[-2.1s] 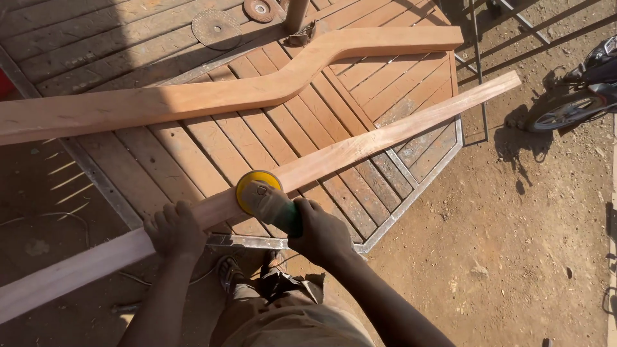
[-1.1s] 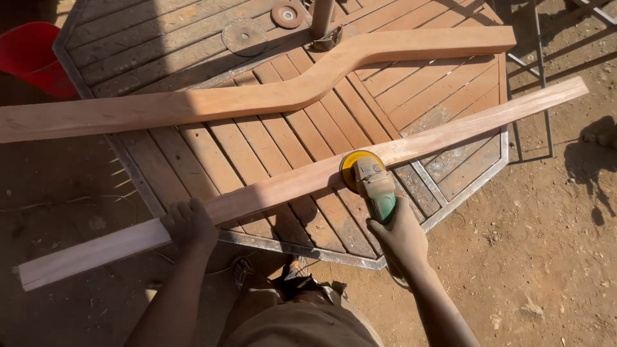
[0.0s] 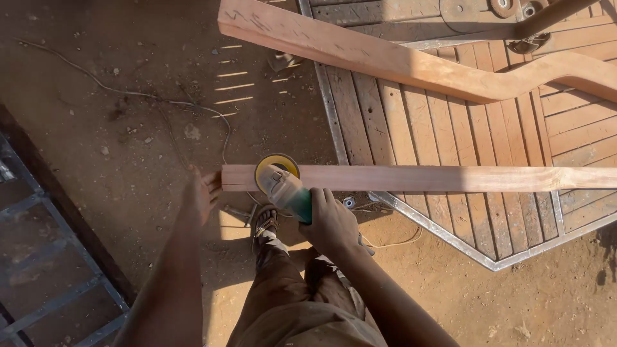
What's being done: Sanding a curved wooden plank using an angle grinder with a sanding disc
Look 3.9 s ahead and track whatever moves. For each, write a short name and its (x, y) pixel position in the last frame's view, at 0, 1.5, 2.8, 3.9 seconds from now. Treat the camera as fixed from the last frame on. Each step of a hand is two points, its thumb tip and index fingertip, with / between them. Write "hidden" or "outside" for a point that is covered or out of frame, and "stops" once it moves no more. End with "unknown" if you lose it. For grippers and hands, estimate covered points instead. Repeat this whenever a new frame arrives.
green angle grinder with yellow sanding disc: (288, 193) (332, 191) (394, 201) (423, 254)
long curved wooden plank with a rough dark face: (463, 178) (464, 178) (463, 176) (438, 141)
left hand: (187, 167)/(221, 172) (176, 169)/(219, 172) (210, 156)/(226, 167) (236, 165)/(237, 179)
right hand: (300, 227)/(314, 197) (327, 229)/(353, 206) (380, 233)/(408, 226) (423, 260)/(402, 258)

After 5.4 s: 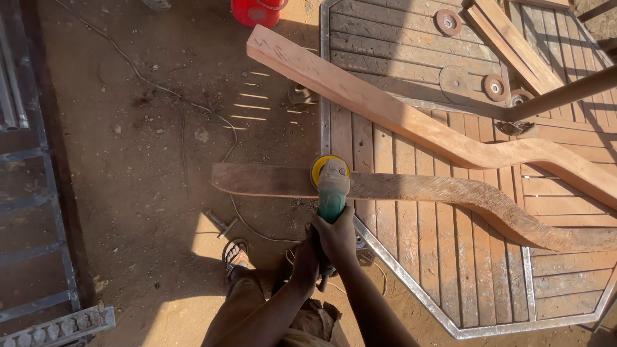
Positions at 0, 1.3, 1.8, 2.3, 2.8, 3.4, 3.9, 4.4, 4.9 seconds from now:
green angle grinder with yellow sanding disc: (332, 193) (291, 196) (390, 215) (307, 204) (236, 202) (352, 210) (376, 217) (257, 208) (256, 214)
left hand: (320, 228)/(332, 246) (273, 229)/(296, 251) (359, 230)/(359, 249) (304, 244)/(299, 252) (259, 249)/(250, 247) (338, 251)/(327, 234) (352, 249)/(343, 233) (258, 262)/(252, 248) (268, 267)/(261, 254)
right hand: (311, 216)/(336, 212) (279, 217)/(299, 214) (365, 229)/(391, 234) (291, 237)/(317, 223) (220, 245)/(248, 217) (335, 238)/(360, 231) (357, 236)/(381, 239) (234, 248)/(266, 228) (241, 256)/(270, 229)

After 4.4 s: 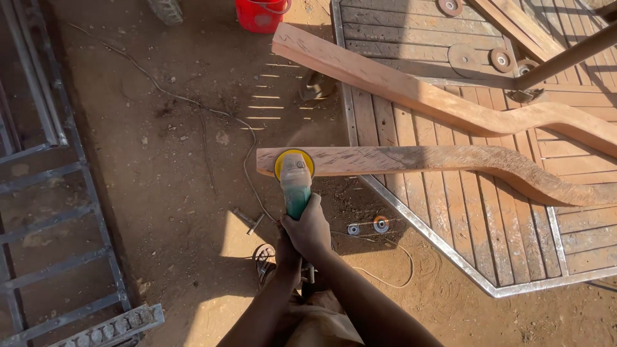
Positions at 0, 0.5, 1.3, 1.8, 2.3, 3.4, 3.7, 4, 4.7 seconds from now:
green angle grinder with yellow sanding disc: (296, 184) (297, 189) (463, 181) (354, 163) (288, 161) (491, 164) (418, 157) (347, 155) (352, 161)
left hand: (300, 236)/(291, 226) (310, 239)/(301, 229) (441, 215)/(430, 209) (359, 207)/(351, 202) (313, 206)/(310, 202) (480, 200)/(473, 200) (421, 200)/(418, 200) (359, 202)/(361, 201) (384, 210)/(389, 209)
right hand: (285, 216)/(310, 198) (293, 222)/(314, 199) (450, 193)/(469, 197) (348, 190)/(367, 176) (288, 189)/(302, 168) (473, 180)/(490, 181) (403, 179)/(419, 172) (348, 168)/(355, 167) (349, 190)/(362, 170)

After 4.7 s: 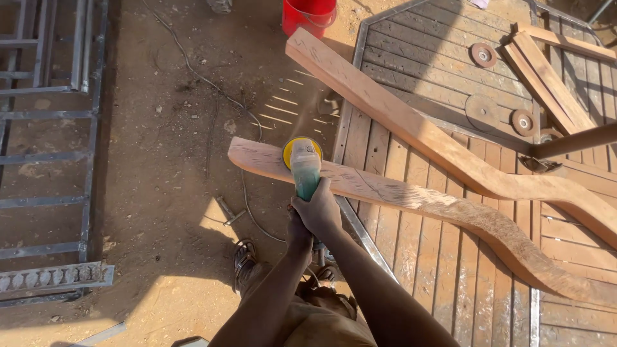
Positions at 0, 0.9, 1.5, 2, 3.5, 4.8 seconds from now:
green angle grinder with yellow sanding disc: (306, 171) (465, 235) (324, 190) (244, 169) (447, 219) (486, 225)
left hand: (320, 229)/(329, 231) (430, 275)/(422, 269) (329, 240)/(309, 221) (277, 228)/(261, 212) (482, 264)/(456, 267) (441, 260)/(439, 259)
right hand: (294, 199)/(318, 183) (455, 249)/(473, 256) (306, 218)/(332, 209) (224, 207)/(249, 183) (456, 249)/(471, 235) (488, 243)/(506, 243)

